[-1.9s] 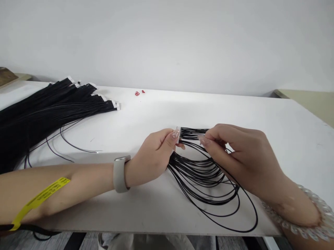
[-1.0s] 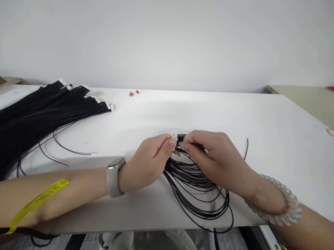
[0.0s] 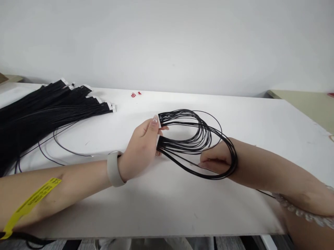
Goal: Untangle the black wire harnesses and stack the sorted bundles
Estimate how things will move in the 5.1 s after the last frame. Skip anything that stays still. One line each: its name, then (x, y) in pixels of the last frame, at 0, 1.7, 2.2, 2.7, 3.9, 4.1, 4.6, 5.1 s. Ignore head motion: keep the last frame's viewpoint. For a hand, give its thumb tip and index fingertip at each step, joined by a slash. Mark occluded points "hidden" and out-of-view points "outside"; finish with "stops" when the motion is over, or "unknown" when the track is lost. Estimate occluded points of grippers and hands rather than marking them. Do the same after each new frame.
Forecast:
black wire harness with white connectors: (199, 144) (199, 141) (201, 142) (203, 147) (201, 174) (200, 175) (200, 177) (201, 136)
left hand: (160, 119)/(162, 133) (161, 116)/(167, 129) (162, 117)/(166, 132) (166, 120)/(166, 137) (176, 129)/(172, 149) (177, 128)/(173, 149) (179, 132)/(178, 151) (160, 112)/(165, 128)
right hand: (207, 162)/(223, 168) (238, 151)/(231, 152) (266, 115)/(246, 95) unknown

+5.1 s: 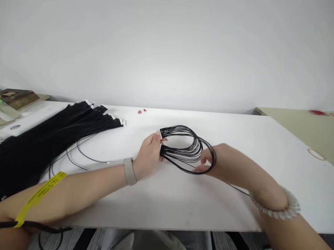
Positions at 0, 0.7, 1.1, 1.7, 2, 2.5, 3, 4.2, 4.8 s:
black wire harness with white connectors: (192, 149) (194, 164) (189, 169) (187, 169) (188, 170) (187, 170) (187, 169) (190, 181) (191, 183)
left hand: (162, 131)/(165, 142) (168, 138)/(170, 151) (171, 142)/(167, 156) (171, 142)/(167, 157) (172, 142)/(168, 157) (171, 142)/(169, 155) (171, 142)/(169, 156) (174, 146)/(169, 160) (175, 147)/(173, 161)
right hand: (201, 164)/(213, 167) (216, 124)/(214, 113) (191, 147)/(193, 150) (189, 147)/(194, 152) (189, 146)/(194, 151) (188, 146)/(194, 153) (187, 143)/(192, 151) (181, 150)/(182, 157) (181, 151)/(185, 158)

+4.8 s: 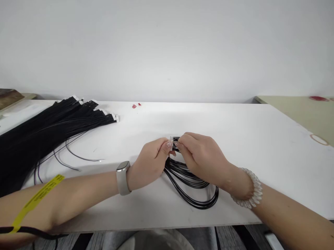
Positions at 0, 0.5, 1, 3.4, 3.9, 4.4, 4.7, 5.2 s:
black wire harness with white connectors: (192, 179) (192, 179) (192, 184) (296, 139) stops
black wire harness with loose ends: hidden hidden hidden hidden hidden hidden (178, 96) (214, 129)
right hand: (180, 145)/(185, 152) (183, 143)/(189, 152) (178, 146)/(182, 154) (258, 120)/(270, 108) unknown

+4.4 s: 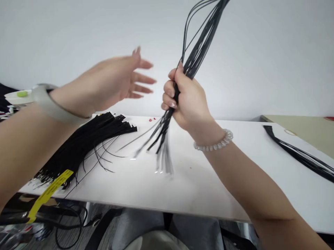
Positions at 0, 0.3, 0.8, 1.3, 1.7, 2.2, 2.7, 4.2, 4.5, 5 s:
black wire harness with loose ends: (190, 69) (184, 113) (211, 137) (195, 149) (197, 159) (195, 162) (208, 164) (207, 164) (208, 165) (211, 145)
right hand: (178, 58)/(169, 80) (192, 116)/(193, 122) (224, 138)/(215, 137) (187, 137)/(184, 143) (188, 149)/(189, 156) (191, 152)/(194, 158) (191, 153)/(189, 156) (189, 151)/(189, 155) (192, 153)/(192, 155) (250, 126)/(249, 124)

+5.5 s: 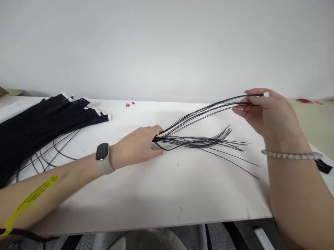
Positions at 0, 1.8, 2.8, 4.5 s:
black wire harness with loose ends: (204, 132) (168, 120) (205, 118) (177, 140)
left hand: (163, 149)/(163, 138) (120, 111)/(122, 115) (133, 97)/(134, 91) (146, 111)/(149, 124)

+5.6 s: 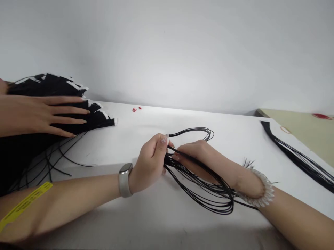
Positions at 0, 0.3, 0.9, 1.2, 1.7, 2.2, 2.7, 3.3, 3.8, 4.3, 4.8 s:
black wire harness with loose ends: (201, 182) (202, 183) (200, 183) (199, 184) (199, 185) (203, 184) (200, 180) (192, 187) (190, 188) (190, 194) (192, 188)
left hand: (166, 138)/(170, 149) (166, 138)/(171, 149) (165, 138)/(170, 148) (166, 139)/(170, 150) (168, 140)/(171, 152) (165, 139)/(168, 150) (163, 137)/(166, 148) (168, 143)/(169, 157) (167, 145)/(169, 158) (170, 151)/(164, 167) (167, 144)/(166, 159)
right hand: (179, 159)/(189, 167) (178, 160)/(187, 166) (180, 162)/(193, 166) (180, 162)/(180, 173) (176, 163)/(185, 169) (195, 157)/(203, 164) (271, 92)/(268, 72) (185, 150)/(183, 153) (183, 152)/(181, 152) (182, 155)/(180, 158) (181, 152)/(188, 146)

